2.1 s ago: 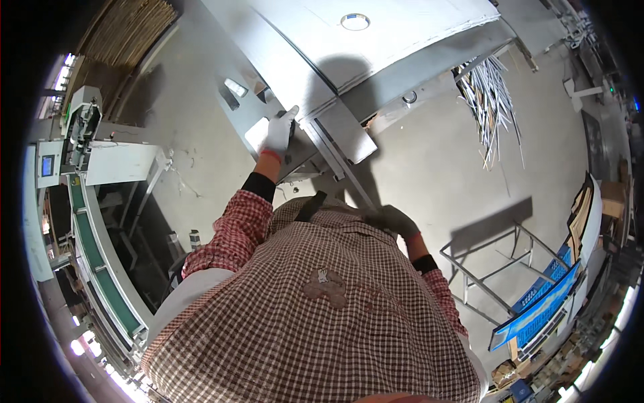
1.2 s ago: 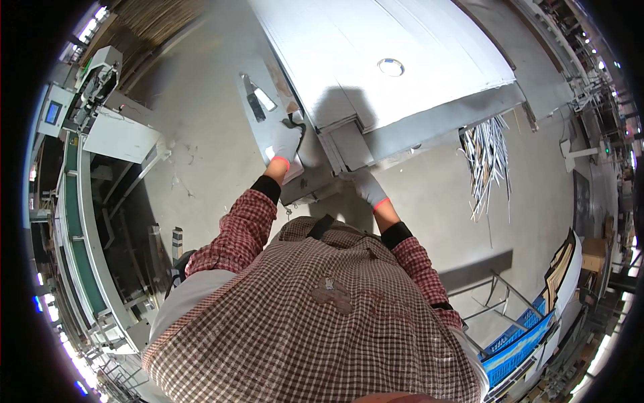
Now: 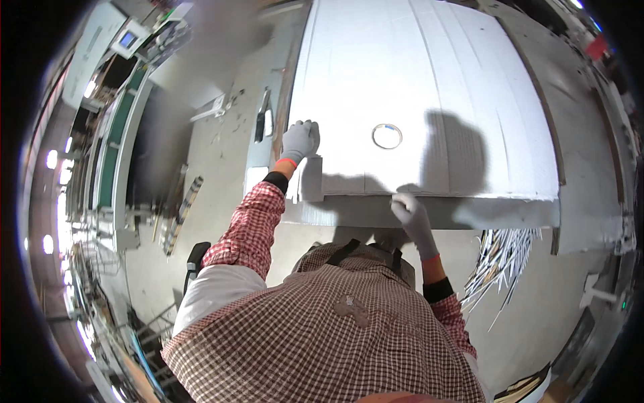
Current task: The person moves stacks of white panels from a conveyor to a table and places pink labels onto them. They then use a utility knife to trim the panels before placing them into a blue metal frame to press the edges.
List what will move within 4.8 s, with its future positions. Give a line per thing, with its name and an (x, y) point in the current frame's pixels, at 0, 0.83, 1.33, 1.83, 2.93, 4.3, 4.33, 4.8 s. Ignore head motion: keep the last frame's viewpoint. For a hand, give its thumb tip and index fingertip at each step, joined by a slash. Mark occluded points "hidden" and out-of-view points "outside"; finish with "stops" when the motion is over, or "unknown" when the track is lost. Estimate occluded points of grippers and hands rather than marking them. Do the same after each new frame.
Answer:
black-handled knife: (262, 117) (262, 117) (262, 117) (262, 117) (480, 201) (547, 206) (545, 206) (532, 165)
left hand: (312, 132)/(309, 128) (295, 161)/(302, 158) (312, 172)/(315, 189) (263, 221)/(263, 218) (451, 233)/(453, 219) (545, 170)/(543, 151) stops
right hand: (393, 204)/(393, 200) (362, 137)/(358, 134) (364, 113)/(362, 106) (340, 124)/(339, 114) (461, 212)/(456, 205) (547, 219)/(548, 219) (544, 218)/(545, 218) (536, 260)/(537, 255)

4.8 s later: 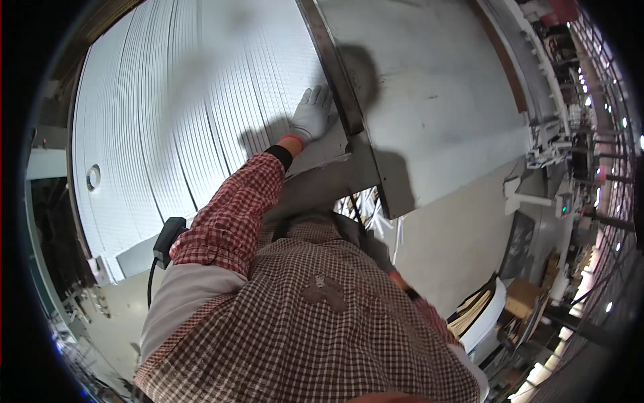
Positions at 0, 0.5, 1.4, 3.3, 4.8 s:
stack of white panels: (191, 111) (191, 111) (191, 111) (171, 94) (165, 78)
black-handled knife: (289, 120) (227, 83) (227, 83) (227, 83) (222, 29)
brown metal bar: (70, 161) (70, 161) (70, 161) (66, 171) (61, 172)
brown metal bar: (330, 60) (330, 60) (330, 60) (327, 34) (400, 112)
left hand: (336, 113)/(329, 89) (328, 132)/(323, 111) (320, 132)/(318, 119) (87, 242)/(79, 246) (210, 111)/(204, 89)
right hand: (360, 231)/(364, 223) (345, 127)/(344, 125) (381, 240)/(368, 233) (335, 71)/(339, 77) (233, 32)/(244, 19)

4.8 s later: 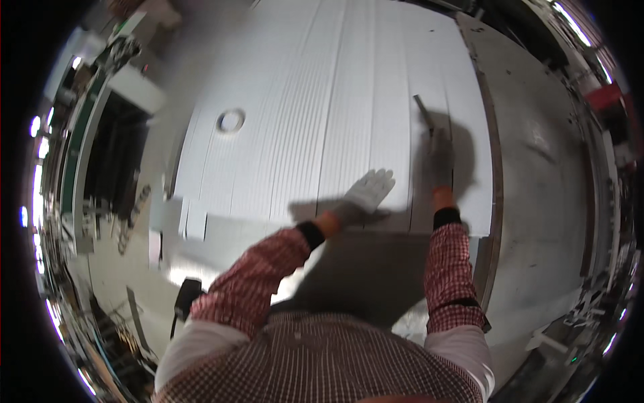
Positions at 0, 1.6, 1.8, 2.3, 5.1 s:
stack of white panels: (337, 116) (357, 90) stops
black-handled knife: (431, 126) (189, 155) (189, 155) (189, 155) hidden
left hand: (397, 210)/(401, 185) (126, 242)/(129, 240) (133, 237)/(134, 238) (159, 85)/(161, 86) (317, 29)/(320, 34)
right hand: (441, 140)/(453, 133) (202, 149)/(207, 150) (201, 169)/(207, 173) (200, 120)/(207, 119) (306, 22)/(306, 25)

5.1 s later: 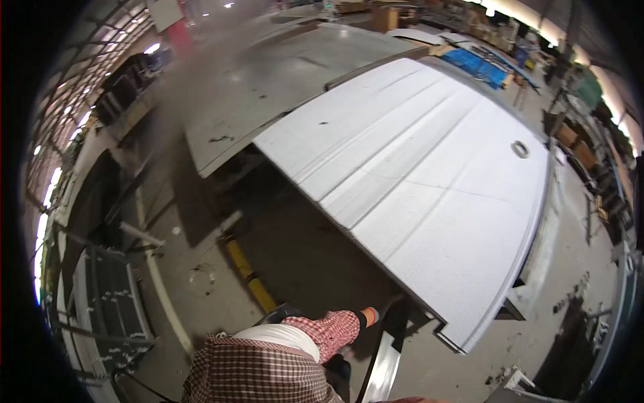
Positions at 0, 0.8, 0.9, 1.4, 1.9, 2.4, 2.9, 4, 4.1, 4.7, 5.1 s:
stack of white panels: (423, 176) (423, 176) (423, 176) (423, 176) (423, 176) (423, 176) (423, 176) (442, 140) (444, 145) (447, 152) (450, 158)
long dark metal bar: (387, 348) (320, 287) (306, 285) (325, 255) (343, 255) (356, 238) (374, 220) (392, 198) (393, 200) (409, 209) (413, 213)
left hand: (379, 322)/(379, 314) (281, 274)/(307, 272) (242, 242)/(281, 238) (247, 152)/(259, 156) (253, 146)/(266, 147) (254, 141)/(269, 139) (269, 124)/(280, 127) (278, 103)/(270, 105) (275, 104)/(270, 106) (280, 105)/(280, 111) (289, 107)/(291, 112)
right hand: (369, 361)/(365, 363) (447, 378)/(445, 372) (453, 381)/(451, 374) (461, 371)/(464, 361) (456, 360)/(466, 352) (479, 346)/(485, 332) (495, 328)/(497, 318) (524, 307)/(520, 319) (524, 311)/(521, 317) (534, 319)/(531, 317) (534, 320)/(529, 320)

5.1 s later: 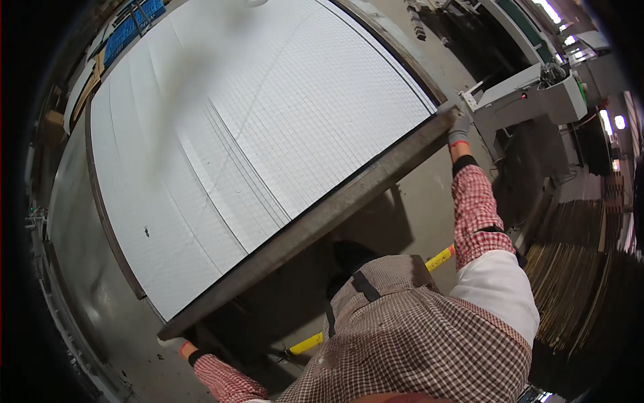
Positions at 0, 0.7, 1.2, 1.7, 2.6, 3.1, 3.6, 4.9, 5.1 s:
stack of white panels: (231, 126) (238, 124) (217, 130) (211, 105) stops
long dark metal bar: (322, 219) (309, 211) (296, 204) (354, 269) (367, 267) (348, 194) hidden hidden hidden
left hand: (159, 334)/(161, 327) (156, 311)/(161, 305) (142, 328)/(144, 320) (212, 361)/(216, 360) (302, 307)/(300, 288) (400, 276)/(402, 273) (427, 243)/(430, 242) outside/(272, 2) outside
right hand: (460, 104)/(454, 105) (468, 85)/(463, 84) (433, 85)/(431, 86) (456, 154)/(456, 154) (497, 169)/(489, 169) (400, 157)/(395, 160) (432, 179)/(428, 179) (390, 6)/(391, 9) outside

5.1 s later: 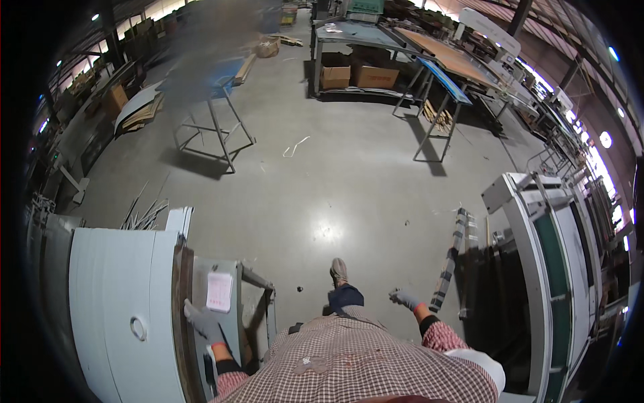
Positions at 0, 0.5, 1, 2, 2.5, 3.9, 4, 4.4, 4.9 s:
bundle of narrow white panel strips: (161, 317) (161, 317) (161, 317) (161, 317) (194, 308) (184, 311) (182, 310) (183, 312) (184, 302)
pink paper labels: (218, 291) (218, 291) (206, 295) (166, 216) (145, 268) (149, 273) stops
left hand: (205, 304)/(190, 300) (217, 310)/(207, 315) (209, 321)/(213, 325) (184, 233)/(188, 239) (195, 244)/(195, 249) (178, 262)/(184, 262) (177, 262)/(183, 261) (177, 261)/(183, 259) (181, 251)/(183, 250)
right hand: (388, 295)/(388, 297) (292, 168)/(294, 170) (192, 202)/(192, 207) (154, 216)/(157, 222) (143, 233)/(142, 237) (195, 231)/(198, 238) (201, 228)/(201, 235) (197, 232)/(199, 238) (196, 232)/(199, 236)

